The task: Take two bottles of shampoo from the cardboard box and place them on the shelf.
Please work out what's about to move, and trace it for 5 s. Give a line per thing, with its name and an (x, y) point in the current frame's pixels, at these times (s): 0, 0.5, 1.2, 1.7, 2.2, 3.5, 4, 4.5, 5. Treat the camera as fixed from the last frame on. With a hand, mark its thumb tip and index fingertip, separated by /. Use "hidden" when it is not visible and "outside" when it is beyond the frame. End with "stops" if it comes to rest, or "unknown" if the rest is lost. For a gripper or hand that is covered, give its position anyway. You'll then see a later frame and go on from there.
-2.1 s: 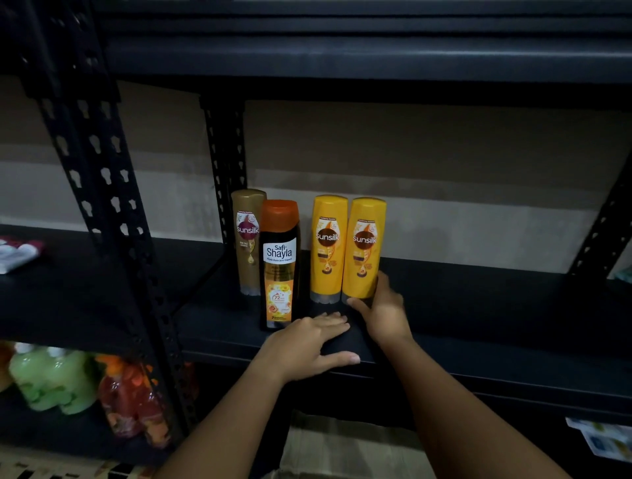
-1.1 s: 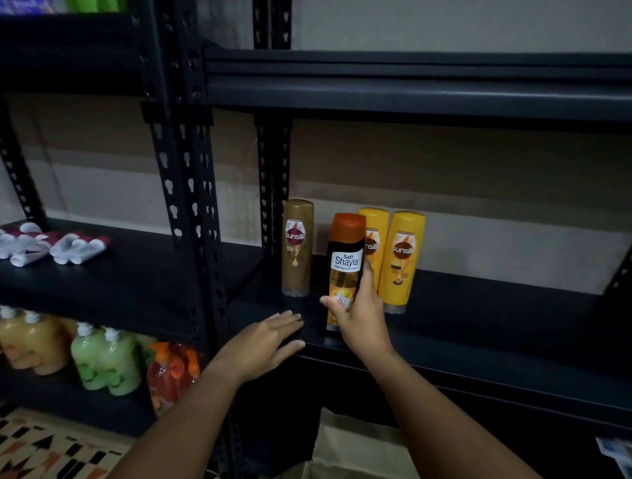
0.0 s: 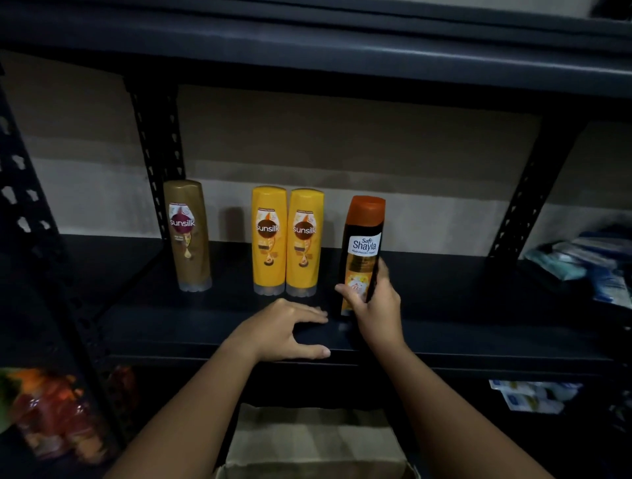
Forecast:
black Safi Shayla bottle with orange cap: (360, 257) (347, 244) stops
left hand: (329, 349)/(330, 313) (327, 351)/(327, 315) (326, 351)/(326, 316) (327, 352)/(327, 315) (327, 352)/(325, 314) outside outside outside outside/(263, 459)
right hand: (338, 286)/(370, 256) (328, 269)/(355, 243) (331, 272)/(362, 242) (329, 277)/(358, 243) (337, 303)/(380, 270) outside outside outside outside

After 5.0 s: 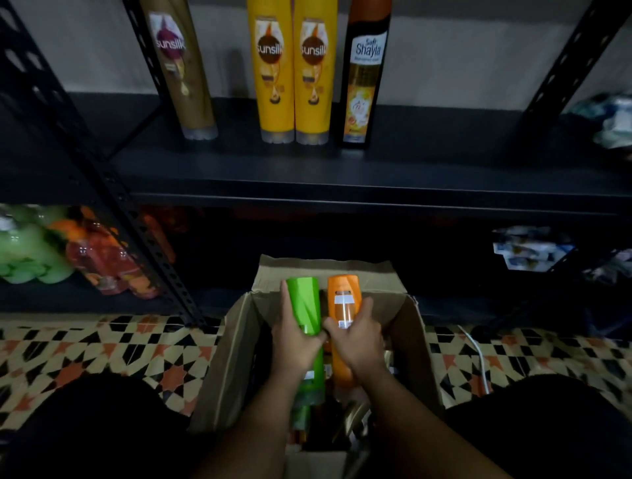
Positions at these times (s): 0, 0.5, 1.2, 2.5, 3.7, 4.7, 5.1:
green Sunsilk bottle: (308, 339) (317, 270) (309, 119) (299, 83) (310, 95) (309, 90) (309, 88)
orange Sunsilk bottle: (346, 331) (367, 270) (397, 127) (386, 85) (382, 89) (385, 95) (388, 93)
left hand: (326, 335)/(282, 283) (346, 258)/(279, 193) (345, 118)/outside (309, 91)/(270, 17) (330, 118)/(296, 55) (334, 127)/(303, 68) (274, 139)/(267, 31)
right hand: (327, 321)/(352, 312) (342, 250)/(378, 242) (364, 96)/(412, 87) (380, 73)/(438, 0) (371, 109)/(436, 11) (353, 120)/(421, 48) (353, 120)/(425, 49)

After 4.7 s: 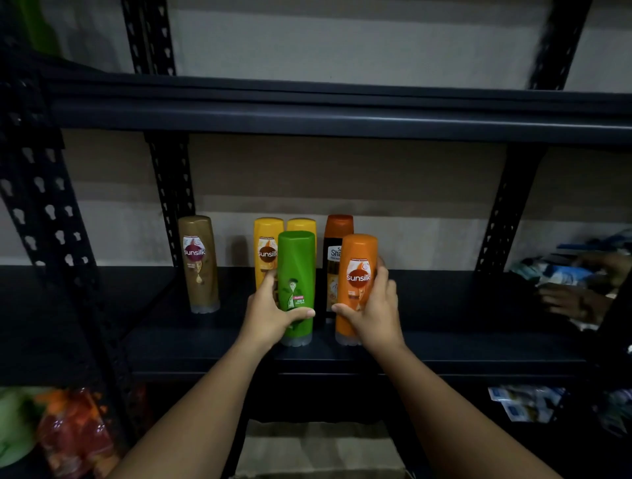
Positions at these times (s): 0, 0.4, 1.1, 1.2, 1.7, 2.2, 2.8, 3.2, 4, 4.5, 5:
green Sunsilk bottle: (296, 287) (296, 288) (285, 285) (272, 282) (265, 277) (255, 286) stops
orange Sunsilk bottle: (355, 288) (357, 289) (356, 289) (357, 288) (356, 289) (355, 288) (356, 289) (365, 291) (410, 277) (406, 271) (406, 268)
left hand: (317, 315)/(292, 271) (268, 323)/(267, 259) (272, 298)/(303, 275) (264, 300)/(286, 266) (286, 287)/(247, 266) (281, 290)/(235, 279) (305, 310)/(293, 294) (334, 353)/(331, 325) (379, 360)/(379, 329) stops
right hand: (332, 307)/(377, 257) (332, 309)/(380, 259) (336, 302)/(376, 258) (336, 302)/(375, 258) (336, 301)/(376, 258) (336, 302)/(377, 260) (339, 317)/(375, 275) (349, 317)/(383, 280) (397, 307)/(428, 271) (392, 300)/(422, 270) (392, 305)/(429, 274)

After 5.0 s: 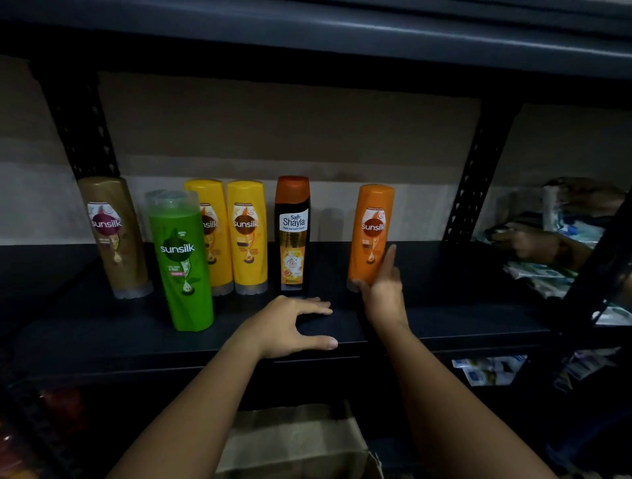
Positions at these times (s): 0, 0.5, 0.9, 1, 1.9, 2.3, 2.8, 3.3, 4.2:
green Sunsilk bottle: (182, 261) (182, 261) (182, 261) (182, 261) (182, 261) (182, 261) (182, 261) (182, 261) (261, 265)
left hand: (337, 343)/(335, 306) (337, 343)/(335, 307) (336, 344)/(334, 307) (336, 344)/(334, 307) (335, 344)/(334, 307) (335, 345)/(334, 308) (335, 343)/(334, 305) (268, 354)/(280, 328) (205, 354)/(208, 329)
right hand: (355, 280)/(396, 245) (356, 279)/(392, 246) (355, 279)/(391, 246) (353, 278)/(391, 246) (353, 279)/(384, 249) (349, 278)/(382, 250) (350, 278)/(383, 253) (347, 283)/(391, 261) (238, 290)/(284, 242)

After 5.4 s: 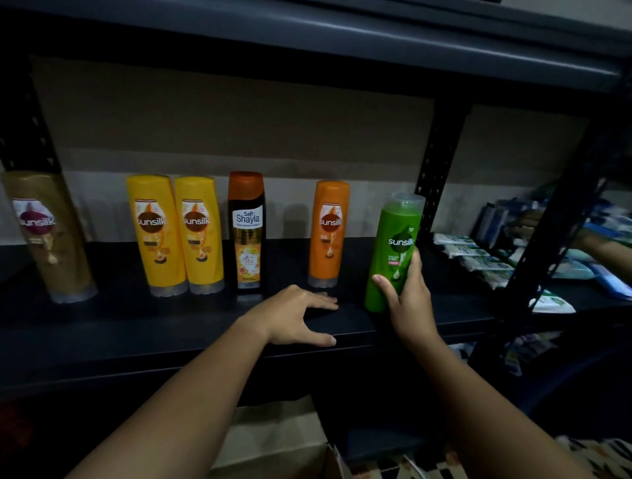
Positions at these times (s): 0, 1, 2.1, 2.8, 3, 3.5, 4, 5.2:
green Sunsilk bottle: (394, 253) (401, 236) (400, 230) (401, 230) (401, 230) (401, 230) (404, 231) (400, 242)
left hand: (334, 340)/(339, 302) (334, 340)/(339, 301) (333, 341)/(338, 302) (334, 340)/(338, 302) (333, 340)/(338, 302) (333, 340)/(338, 302) (333, 340)/(339, 302) (321, 341)/(318, 305)
right hand: (376, 275)/(410, 242) (373, 273)/(418, 246) (373, 269)/(410, 247) (374, 271)/(414, 247) (375, 270)/(415, 247) (374, 271)/(415, 246) (377, 273)/(414, 248) (375, 291)/(415, 266)

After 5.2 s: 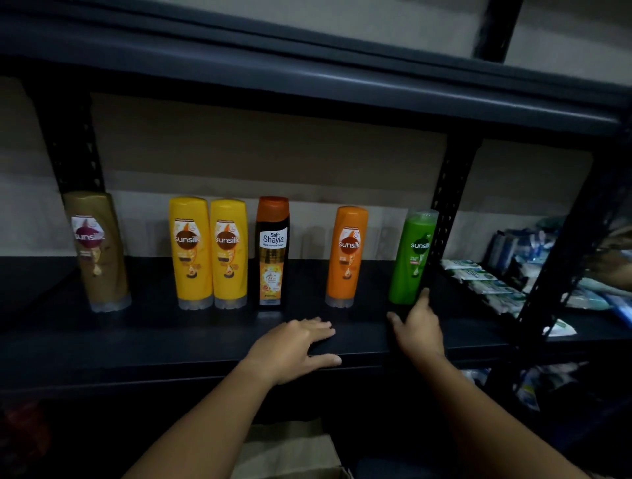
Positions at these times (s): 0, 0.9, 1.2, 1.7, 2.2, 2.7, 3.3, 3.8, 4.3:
orange Sunsilk bottle: hidden outside outside outside outside outside outside (286, 313) (283, 279)
black Safi Shayla bottle with orange cap: hidden outside outside outside outside outside outside (214, 328) (214, 273)
left hand: (341, 358)/(337, 323) outside outside outside outside outside (237, 474)/(200, 425) (249, 291)/(208, 239) (242, 261)/(198, 215)
right hand: (391, 313)/(430, 290) outside outside outside outside outside (244, 478)/(284, 474) (253, 291)/(304, 284) (252, 267)/(295, 256)

